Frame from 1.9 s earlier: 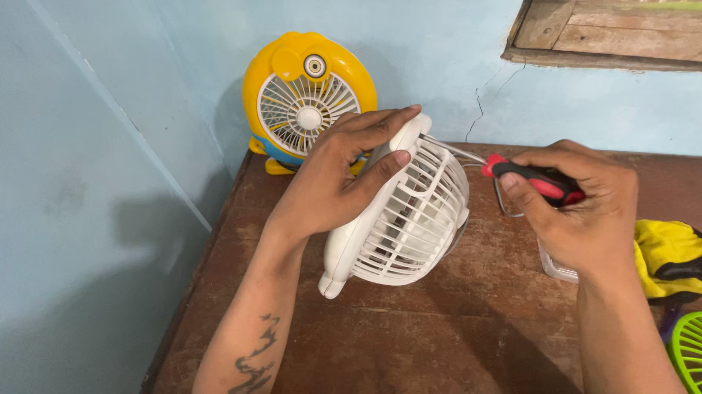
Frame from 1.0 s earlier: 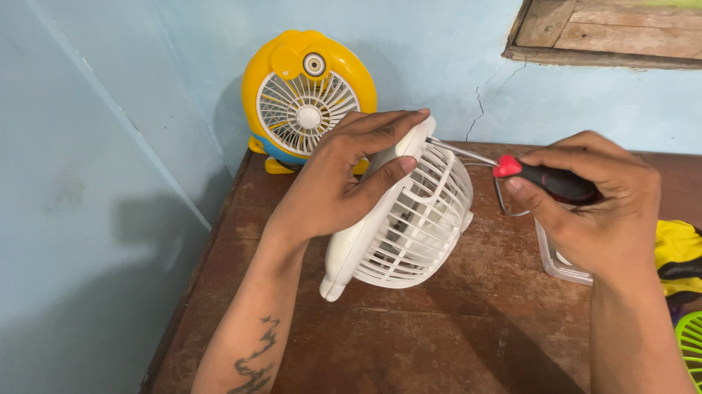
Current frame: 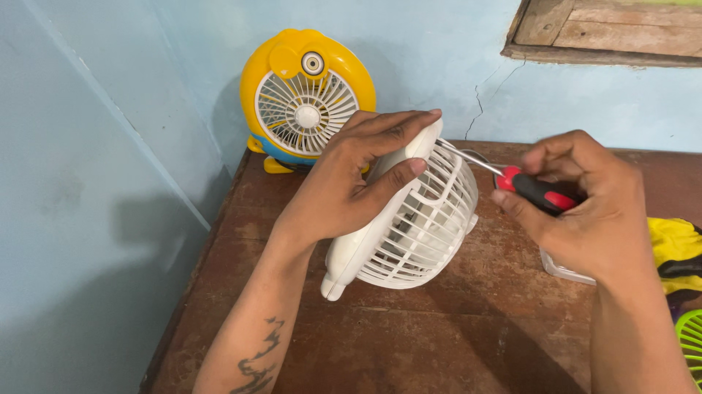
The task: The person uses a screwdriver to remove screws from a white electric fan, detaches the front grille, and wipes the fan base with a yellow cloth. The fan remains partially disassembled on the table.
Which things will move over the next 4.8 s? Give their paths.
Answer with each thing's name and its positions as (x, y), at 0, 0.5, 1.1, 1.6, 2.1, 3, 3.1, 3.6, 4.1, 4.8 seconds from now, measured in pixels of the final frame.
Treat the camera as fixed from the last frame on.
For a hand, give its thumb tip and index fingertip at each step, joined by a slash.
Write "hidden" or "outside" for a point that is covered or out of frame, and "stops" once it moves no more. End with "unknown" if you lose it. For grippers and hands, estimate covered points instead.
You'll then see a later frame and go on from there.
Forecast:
left hand: (428, 172)/(433, 130) (432, 170)/(440, 128) (435, 169)/(444, 119) (435, 171)/(442, 123) (434, 174)/(444, 126) (432, 171)/(440, 129) (431, 171)/(442, 132) (430, 173)/(440, 127) (429, 171)/(440, 128) (429, 172)/(442, 118)
right hand: (506, 193)/(531, 166) (510, 193)/(526, 177) (525, 190)/(532, 181) (532, 186)/(523, 184) (547, 182)/(530, 182) (522, 198)/(533, 175) (515, 205)/(528, 175) (515, 213)/(517, 176) (521, 210)/(519, 175) (522, 213)/(517, 176)

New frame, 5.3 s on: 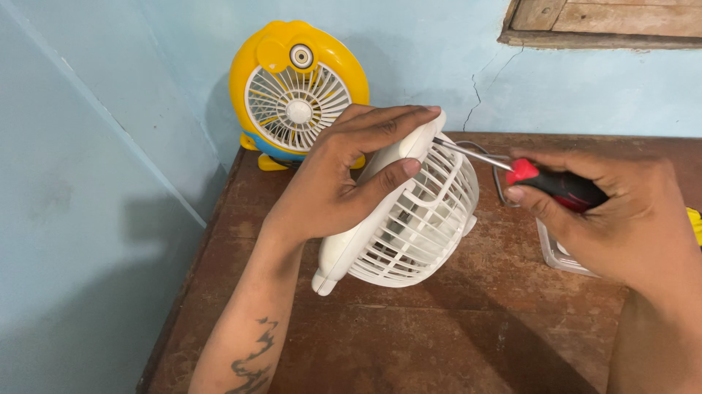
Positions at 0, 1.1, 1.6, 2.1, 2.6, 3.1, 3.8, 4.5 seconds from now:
white electric fan: (400, 212) (401, 212) (401, 213) (407, 215) (399, 224) (383, 211) (392, 208) (404, 203)
red and black screwdriver: (522, 172) (521, 182) (521, 182) (526, 172) (483, 201) (455, 195) (453, 200) (501, 183)
left hand: (424, 170)/(436, 115) (418, 168)/(433, 115) (421, 171)/(433, 116) (430, 175)/(445, 121) (435, 185)/(452, 146) (391, 133)/(418, 110) (370, 159)/(399, 118) (380, 147)/(399, 111)
right hand: (519, 197)/(529, 163) (538, 184)/(531, 168) (542, 186)/(534, 169) (489, 173)/(509, 133) (445, 179)/(465, 151) (447, 193)/(437, 176) (448, 195)/(438, 181) (484, 195)/(496, 193)

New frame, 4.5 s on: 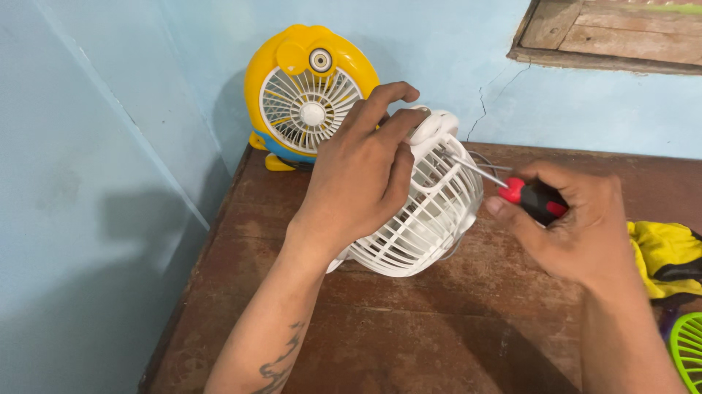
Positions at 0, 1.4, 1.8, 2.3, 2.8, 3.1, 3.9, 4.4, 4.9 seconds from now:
white electric fan: (417, 206) (417, 209) (415, 194) (402, 168) (400, 189) (400, 189) (400, 189) (400, 189) (410, 182)
red and black screwdriver: (512, 190) (511, 178) (522, 175) (562, 229) (489, 311) (435, 317) (549, 272) (584, 256) (496, 230)
left hand: (400, 150)/(421, 117) (404, 149)/(416, 123) (417, 128)/(414, 101) (478, 192)/(477, 174) (342, 284)/(342, 274) (332, 294)/(341, 267) (506, 268)/(510, 258) (482, 325)/(491, 299) (355, 235)/(349, 208)
right hand: (496, 201)/(507, 200) (498, 190)/(511, 198) (510, 190)/(522, 198) (546, 242)/(564, 258) (475, 320)/(498, 326) (429, 326)/(434, 315) (513, 273)/(507, 273) (566, 256)/(585, 267) (471, 222)/(490, 181)

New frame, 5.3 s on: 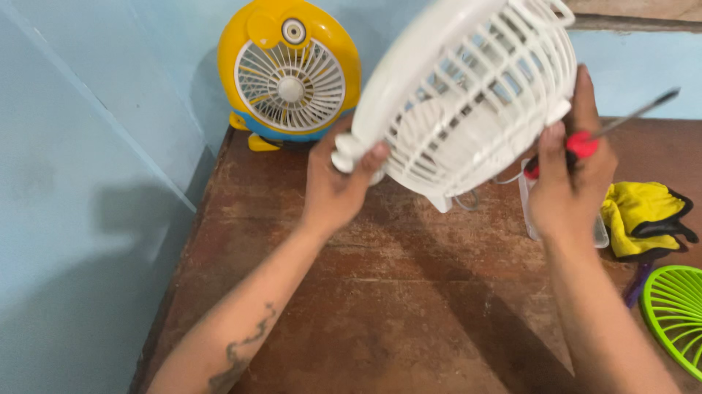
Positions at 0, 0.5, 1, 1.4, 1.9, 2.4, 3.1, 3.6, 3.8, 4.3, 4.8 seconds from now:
white electric fan: (463, 96) (333, 125) (316, 149) (314, 162) (306, 150) (306, 150) (306, 150) (306, 150) (310, 147) (358, 160) (354, 143)
red and black screwdriver: (585, 142) (455, 187) (424, 178) (425, 181) (429, 174) (418, 166) (580, 191) (545, 190) (490, 186) (421, 215) (396, 207)
left hand: (380, 148)/(374, 121) (248, 158)/(255, 149) (233, 186)/(242, 170) (228, 188)/(212, 170) (410, 250)/(413, 225) (411, 215)/(401, 193) (525, 230)/(531, 205) (487, 205)/(486, 167) (365, 128)/(303, 53) (358, 155)/(335, 57) (376, 250)/(376, 211)
right hand: (554, 121)/(586, 81) (439, 192)/(435, 178) (406, 185)/(417, 176) (418, 185)/(417, 175) (417, 179)/(424, 177) (405, 178)/(419, 177) (552, 197)/(557, 198) (534, 189)/(529, 191) (480, 190)/(472, 191) (427, 222)/(424, 204) (413, 220)/(411, 204)

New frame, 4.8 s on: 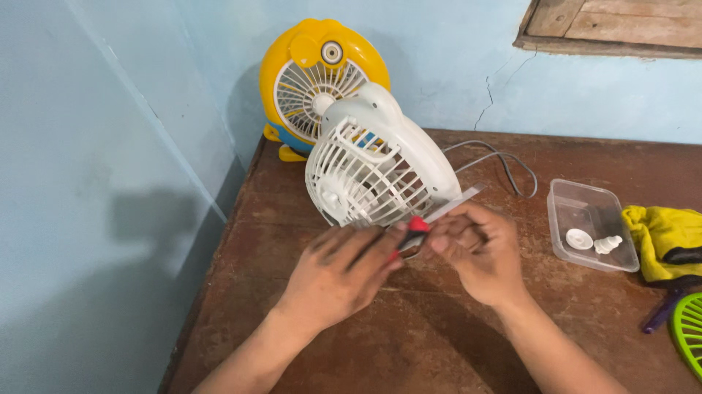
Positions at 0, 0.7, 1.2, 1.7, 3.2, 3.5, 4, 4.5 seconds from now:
white electric fan: (381, 164) (384, 173) (380, 176) (383, 179) (386, 184) (383, 187) (389, 183) (388, 182)
red and black screwdriver: (418, 227) (369, 230) (364, 227) (363, 229) (366, 229) (361, 230) (367, 229) (370, 232)
left hand: (398, 267)/(400, 230) (346, 250)/(352, 227) (345, 248)/(349, 227) (358, 244)/(352, 220) (364, 246)/(354, 229) (366, 241)/(352, 227) (371, 246)/(357, 225) (370, 248)/(365, 232)
right hand: (434, 239)/(432, 224) (425, 215)/(453, 170) (418, 222)/(448, 174) (422, 228)/(447, 180) (422, 231)/(451, 184) (419, 238)/(447, 189) (427, 229)/(452, 185) (428, 223)/(458, 180)

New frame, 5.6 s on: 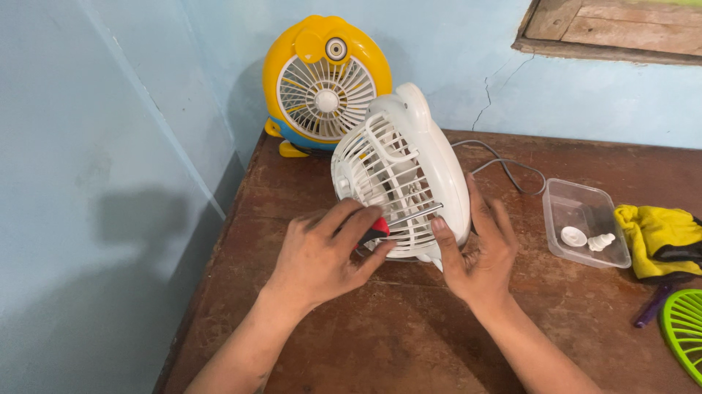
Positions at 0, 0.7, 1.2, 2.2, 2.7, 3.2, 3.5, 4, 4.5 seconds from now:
left hand: (385, 245)/(371, 220) (386, 241)/(373, 221) (381, 236)/(368, 220) (378, 247)/(367, 225) (375, 235)/(362, 228) (374, 240)/(363, 224) (378, 251)/(370, 228) (375, 240)/(368, 223) (367, 233)/(357, 221)

